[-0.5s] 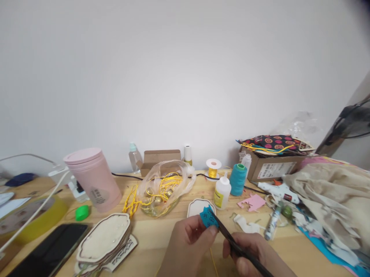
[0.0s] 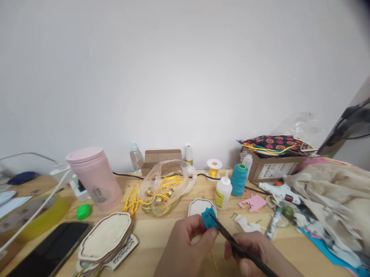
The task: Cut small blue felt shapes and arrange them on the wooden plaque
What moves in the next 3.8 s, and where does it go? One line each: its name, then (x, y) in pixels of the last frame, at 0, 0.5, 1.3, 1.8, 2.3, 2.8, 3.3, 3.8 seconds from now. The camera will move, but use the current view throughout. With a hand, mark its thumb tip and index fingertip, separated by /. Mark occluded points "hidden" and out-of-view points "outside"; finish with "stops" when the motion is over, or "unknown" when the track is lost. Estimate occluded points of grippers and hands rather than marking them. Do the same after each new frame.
blue felt scrap with black markings: (210, 219) (211, 216) (212, 217) (213, 217) (217, 216) (218, 215) (214, 214) (213, 216)
left hand: (216, 228)/(223, 227) (218, 226)/(223, 231) (216, 226)/(219, 231) (214, 225)/(216, 230) (214, 223)/(215, 231) (216, 224)/(218, 236) stops

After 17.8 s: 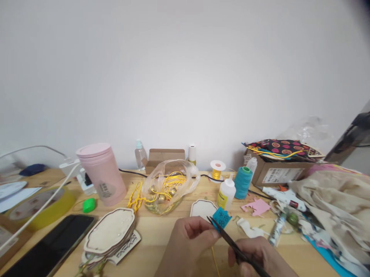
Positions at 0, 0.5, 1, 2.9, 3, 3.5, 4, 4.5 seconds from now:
black scissors: hidden hidden (237, 246) (261, 244) (253, 240) (247, 242) stops
tiny blue felt cutout: hidden hidden hidden (221, 234) (222, 237) (226, 244) (228, 241) (227, 239)
left hand: (217, 232)/(219, 236) (216, 232)/(215, 235) (219, 228)/(217, 234) (219, 235)/(223, 240) (220, 238)/(224, 241) (224, 245)/(229, 249) (226, 240)/(228, 251) (221, 238)/(225, 248)

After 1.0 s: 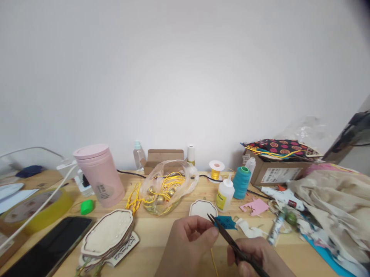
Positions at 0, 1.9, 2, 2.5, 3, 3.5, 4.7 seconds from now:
black scissors: (235, 247) (259, 244) (251, 241) (246, 243) (246, 238) (245, 241) (247, 232)
blue felt scrap with black markings: (226, 222) hidden hidden hidden hidden hidden (274, 258)
tiny blue felt cutout: hidden (219, 234) (221, 238) (225, 244) (226, 242) (225, 240) (221, 225)
left hand: (217, 229)/(216, 235) (218, 235)/(221, 241) (219, 239)/(223, 242) (222, 246)/(228, 250) (225, 241)/(227, 252) (219, 239)/(224, 248) (223, 229)/(226, 227)
right hand: (235, 264)/(235, 273) (248, 245)/(236, 250) (229, 248)/(230, 235) (222, 242)/(221, 224) (229, 237)/(224, 222) (228, 239)/(223, 223) (226, 222)/(223, 207)

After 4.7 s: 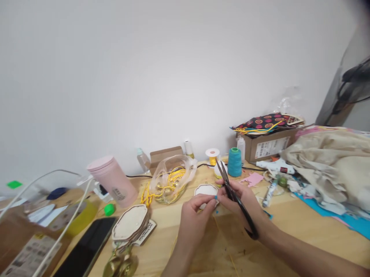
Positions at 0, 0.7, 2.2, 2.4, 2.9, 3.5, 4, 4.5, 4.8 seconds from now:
black scissors: (236, 198) (233, 204) (225, 209) (225, 208) (225, 207) (222, 206) (223, 206) (226, 207) (228, 208)
tiny blue felt cutout: (216, 198) (217, 202) (207, 192) (209, 193) (210, 193) (209, 193) (209, 193) (210, 196) (211, 197)
left hand: (217, 200)/(221, 199) (214, 203)/(218, 207) (207, 193)/(209, 198) (209, 194)/(212, 202) (210, 194)/(211, 200) (211, 194)/(213, 201) (211, 194)/(213, 202) (212, 195)/(213, 202) (211, 197)/(213, 205)
right hand: (218, 194)/(216, 184) (220, 203)/(215, 191) (216, 215)/(213, 216) (216, 211)/(210, 211) (213, 211)/(213, 215) (212, 211)/(209, 213) (213, 208)/(212, 215) (217, 212)/(220, 222) (217, 211)/(220, 220)

